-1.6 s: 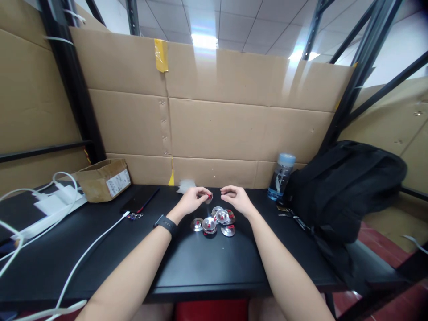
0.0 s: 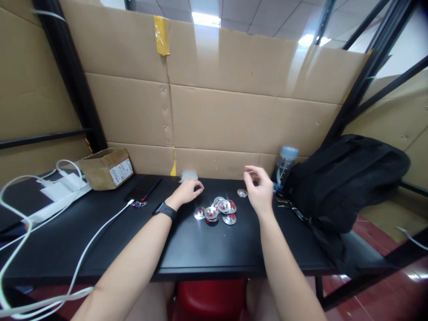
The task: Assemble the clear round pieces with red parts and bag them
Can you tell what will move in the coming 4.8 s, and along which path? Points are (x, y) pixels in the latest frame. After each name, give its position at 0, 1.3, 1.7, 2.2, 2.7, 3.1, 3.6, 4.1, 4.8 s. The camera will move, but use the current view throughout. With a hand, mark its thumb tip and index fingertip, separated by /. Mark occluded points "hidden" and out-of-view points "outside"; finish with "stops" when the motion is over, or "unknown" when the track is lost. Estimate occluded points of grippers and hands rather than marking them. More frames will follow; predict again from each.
shiny round disc: hidden (224, 204) (225, 205) (221, 188) (231, 186) (242, 193) (242, 193) hidden hidden
shiny round disc: hidden hidden hidden (229, 206) (229, 206) (229, 206) (229, 206) (229, 205) (218, 190)
small red clip: hidden hidden hidden (221, 187) (210, 188) (197, 194) hidden hidden hidden
left hand: (202, 190)/(203, 191) (225, 206)/(226, 206) (226, 207)/(225, 209) (220, 189)/(221, 189) (207, 188)/(211, 189) (195, 193)/(197, 192) (205, 195)/(207, 195) (207, 194)/(208, 195) (219, 193)/(221, 193)

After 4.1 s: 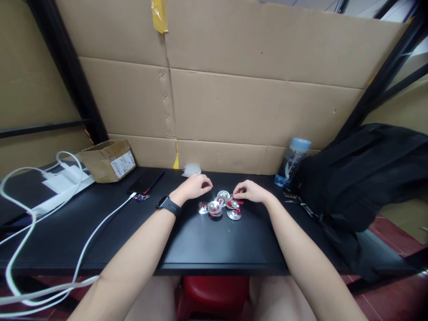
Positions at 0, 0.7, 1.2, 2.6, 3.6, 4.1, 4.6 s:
shiny round disc: (234, 199) (223, 183) (246, 182) hidden hidden hidden hidden
shiny round disc: hidden hidden (221, 202) (226, 185) (247, 185) hidden hidden
shiny round disc: hidden hidden (234, 204) (234, 204) (234, 204) (236, 191) (229, 178)
small red clip: hidden (228, 182) (204, 181) hidden hidden hidden hidden
small red clip: hidden hidden hidden hidden (231, 203) (234, 191) (231, 176)
left hand: (210, 188)/(211, 188) (224, 186)/(225, 187) (200, 182)/(201, 183) (225, 185)/(226, 186) (215, 190)/(216, 191) (218, 191)/(222, 191) (229, 184)/(229, 183)
right hand: (234, 197)/(234, 196) (226, 185)/(227, 182) (242, 186)/(246, 180) (226, 186)/(228, 187) (243, 189)/(244, 185) (233, 199)/(229, 186) (229, 185)/(233, 177)

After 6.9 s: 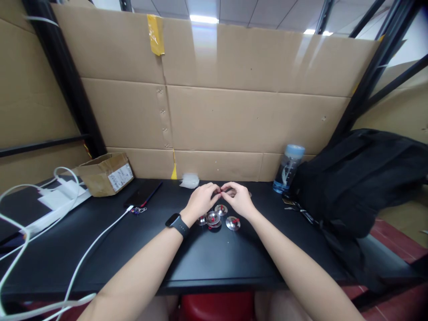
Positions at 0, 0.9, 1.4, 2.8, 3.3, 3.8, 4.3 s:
shiny round disc: (223, 192) (234, 188) (245, 193) hidden hidden hidden hidden
shiny round disc: (221, 210) (221, 210) (221, 210) (221, 197) (223, 194) (246, 193) (246, 193)
small red clip: (221, 211) (221, 211) (221, 211) (221, 198) (220, 194) (200, 190) (199, 194)
left hand: (220, 195)/(221, 193) (212, 191)/(211, 193) (194, 188)/(191, 191) (218, 198)/(221, 197) (218, 196)/(219, 197) (196, 190)/(196, 190) (197, 193)/(198, 192)
right hand: (222, 193)/(221, 190) (225, 197)/(231, 184) (245, 200)/(248, 193) (220, 197)/(222, 193) (219, 202)/(220, 190) (244, 197)/(245, 190) (242, 197)/(241, 193)

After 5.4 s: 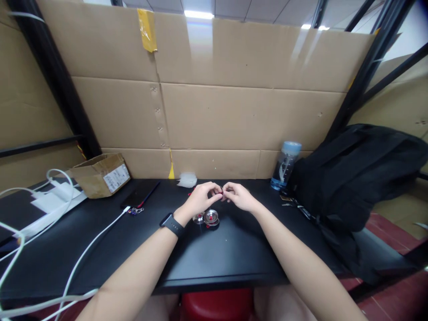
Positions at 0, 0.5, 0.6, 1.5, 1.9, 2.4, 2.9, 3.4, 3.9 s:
shiny round disc: (223, 193) (221, 190) (222, 190) (243, 190) hidden hidden hidden hidden hidden
shiny round disc: (211, 217) (211, 217) (211, 217) (211, 217) (211, 217) (218, 207) (222, 186) (223, 190) (236, 182)
small red clip: (223, 193) (225, 188) (224, 189) (193, 189) hidden hidden hidden hidden hidden
small red clip: (211, 217) (211, 217) (211, 217) (211, 217) (211, 217) (217, 208) (220, 182) (219, 190) (200, 183)
left hand: (221, 195)/(223, 194) (219, 192)/(220, 193) (218, 193)/(219, 193) (188, 188)/(195, 189) (186, 194)/(200, 188) (200, 188)/(207, 188) (216, 196)/(218, 189) (219, 193)/(220, 192) (198, 185)/(196, 185)
right hand: (221, 193)/(224, 194) (219, 192)/(222, 190) (219, 194)/(223, 189) (242, 195)/(243, 191) (226, 206)/(222, 198) (221, 216)/(210, 203) (223, 190)/(227, 183) (219, 200)/(220, 185) (233, 190)/(233, 178)

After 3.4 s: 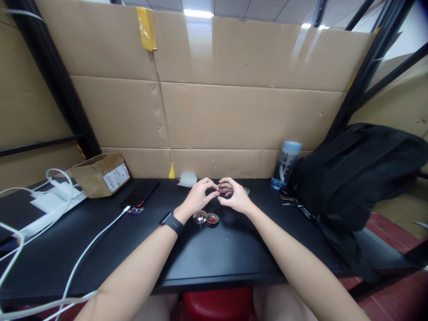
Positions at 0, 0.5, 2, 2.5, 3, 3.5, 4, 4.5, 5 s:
shiny round disc: (223, 190) (236, 181) hidden hidden hidden hidden hidden hidden hidden
shiny round disc: (212, 219) (212, 219) (219, 212) (220, 197) (234, 187) (244, 190) (243, 190) hidden hidden
shiny round disc: (200, 217) (200, 217) (200, 217) (200, 217) (200, 217) (200, 217) (200, 217) (204, 223) (218, 200)
small red clip: (219, 190) (200, 182) hidden hidden hidden hidden hidden hidden hidden
small red clip: (212, 219) (212, 219) (221, 211) (223, 204) (196, 184) hidden hidden hidden hidden
small red clip: (201, 217) (201, 217) (201, 217) (201, 217) (201, 217) (201, 217) (201, 216) (208, 220) (221, 196)
left hand: (219, 192)/(220, 191) (198, 184)/(196, 185) (210, 196)/(213, 197) (220, 201)/(223, 199) (192, 182)/(192, 184) (192, 188)/(192, 191) (196, 217)/(204, 211) (207, 224)/(209, 222) (222, 197)/(222, 198)
right hand: (219, 199)/(220, 184) (233, 189)/(233, 177) (221, 209)/(217, 211) (223, 197)/(221, 198) (235, 185)/(235, 183) (249, 185)/(248, 184) (247, 183)/(248, 184) (225, 195)/(225, 196) (216, 208)/(225, 199)

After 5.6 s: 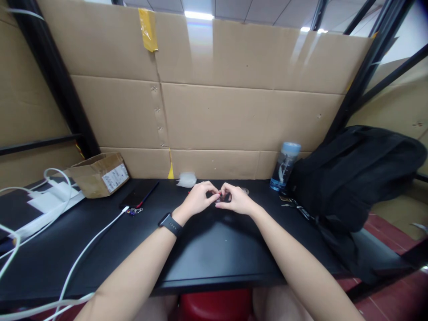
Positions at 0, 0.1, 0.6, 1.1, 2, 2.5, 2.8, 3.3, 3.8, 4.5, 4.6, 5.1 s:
shiny round disc: (221, 197) (221, 197) (220, 189) (240, 185) (243, 192) stops
small red clip: (220, 194) (221, 194) (220, 189) (195, 188) hidden hidden hidden hidden hidden hidden hidden hidden
left hand: (220, 195)/(220, 196) (219, 192)/(219, 193) (218, 192)/(219, 193) (193, 188)/(192, 189) (191, 185)/(194, 187) (188, 185)/(191, 183) (175, 190)/(178, 186) (187, 207)/(180, 196) (188, 205)/(181, 194) (187, 191)/(186, 182) (188, 188)/(188, 181) (195, 197)/(194, 195)
right hand: (217, 206)/(225, 197) (218, 205)/(225, 196) (219, 196)/(228, 188) (238, 190)/(242, 183) (243, 197)/(240, 190) (242, 199)/(240, 188) (240, 199)/(241, 186) (243, 206)/(251, 196) unknown

